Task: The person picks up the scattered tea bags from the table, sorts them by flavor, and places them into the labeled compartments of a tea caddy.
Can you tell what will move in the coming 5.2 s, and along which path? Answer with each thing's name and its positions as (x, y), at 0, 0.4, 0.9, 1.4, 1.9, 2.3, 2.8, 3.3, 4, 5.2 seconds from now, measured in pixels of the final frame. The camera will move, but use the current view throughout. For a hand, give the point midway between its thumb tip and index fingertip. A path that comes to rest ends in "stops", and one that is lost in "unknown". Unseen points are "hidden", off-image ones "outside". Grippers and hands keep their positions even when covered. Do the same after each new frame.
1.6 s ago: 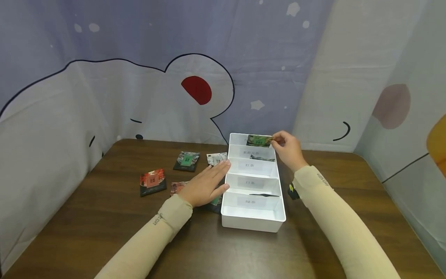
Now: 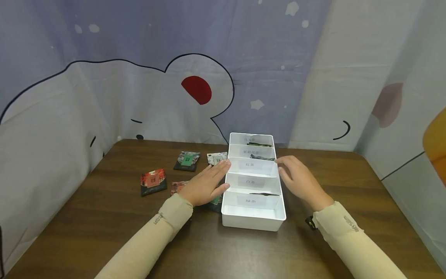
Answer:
dark tea bag with green label: (216, 204) (216, 204) (216, 204) (216, 204) (216, 204) (216, 204) (212, 197) (213, 196) (210, 193) (218, 172)
right hand: (274, 164) (275, 173) (272, 178) unknown

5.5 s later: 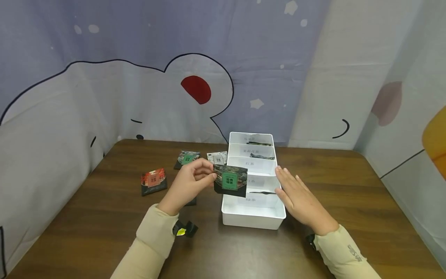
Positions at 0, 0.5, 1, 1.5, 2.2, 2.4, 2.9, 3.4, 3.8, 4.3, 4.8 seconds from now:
dark tea bag with green label: hidden (249, 198) (256, 208) (255, 213) stops
red and black tea bag: (191, 201) (191, 201) (191, 201) (191, 201) (191, 201) (191, 201) (191, 201) (191, 201) (191, 201) (189, 187) (194, 187)

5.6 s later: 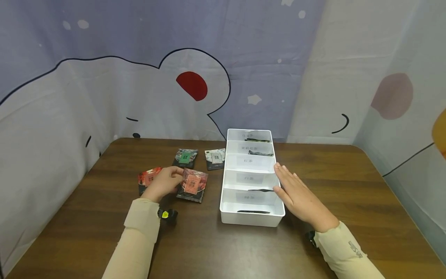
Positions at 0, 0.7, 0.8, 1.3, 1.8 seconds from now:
red and black tea bag: (192, 185) (197, 176) (198, 175) (202, 168) (213, 160)
left hand: (182, 175) (187, 169) (188, 167) (192, 163) (200, 154)

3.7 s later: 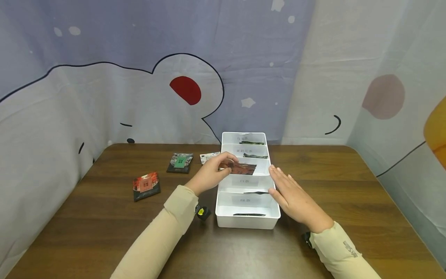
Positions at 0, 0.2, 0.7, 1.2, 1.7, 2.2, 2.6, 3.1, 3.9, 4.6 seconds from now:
red and black tea bag: (146, 186) (146, 186) (146, 186) (146, 186) (146, 186) (146, 186) (146, 186) (149, 184) (152, 184) (163, 179)
left hand: (232, 166) (230, 167) (221, 165) (191, 158) (158, 157) (136, 166) (134, 175) (140, 183) (141, 180) (153, 171)

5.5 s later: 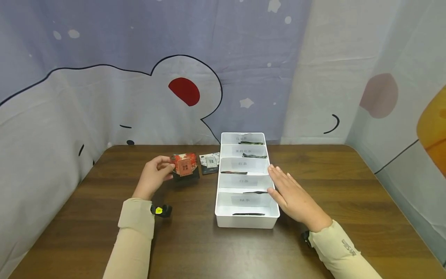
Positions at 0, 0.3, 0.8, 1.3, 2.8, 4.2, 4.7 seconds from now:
red and black tea bag: (185, 167) (192, 164) (200, 159) (216, 154) (233, 167) (235, 171) (235, 171)
left hand: (172, 162) (179, 160) (187, 155) (201, 152) (219, 165) (187, 152) (173, 152)

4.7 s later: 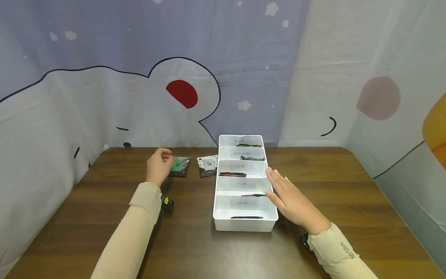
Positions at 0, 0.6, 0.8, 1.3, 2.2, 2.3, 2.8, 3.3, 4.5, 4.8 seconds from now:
dark tea bag with green label: (178, 166) (178, 166) (178, 166) (178, 166) (184, 168) (184, 168) (187, 168) (191, 164) (214, 168) (225, 174)
left hand: (170, 154) (170, 160) (172, 161) (172, 163) (174, 162) (174, 161) (176, 162) (179, 160) (200, 164) (210, 171)

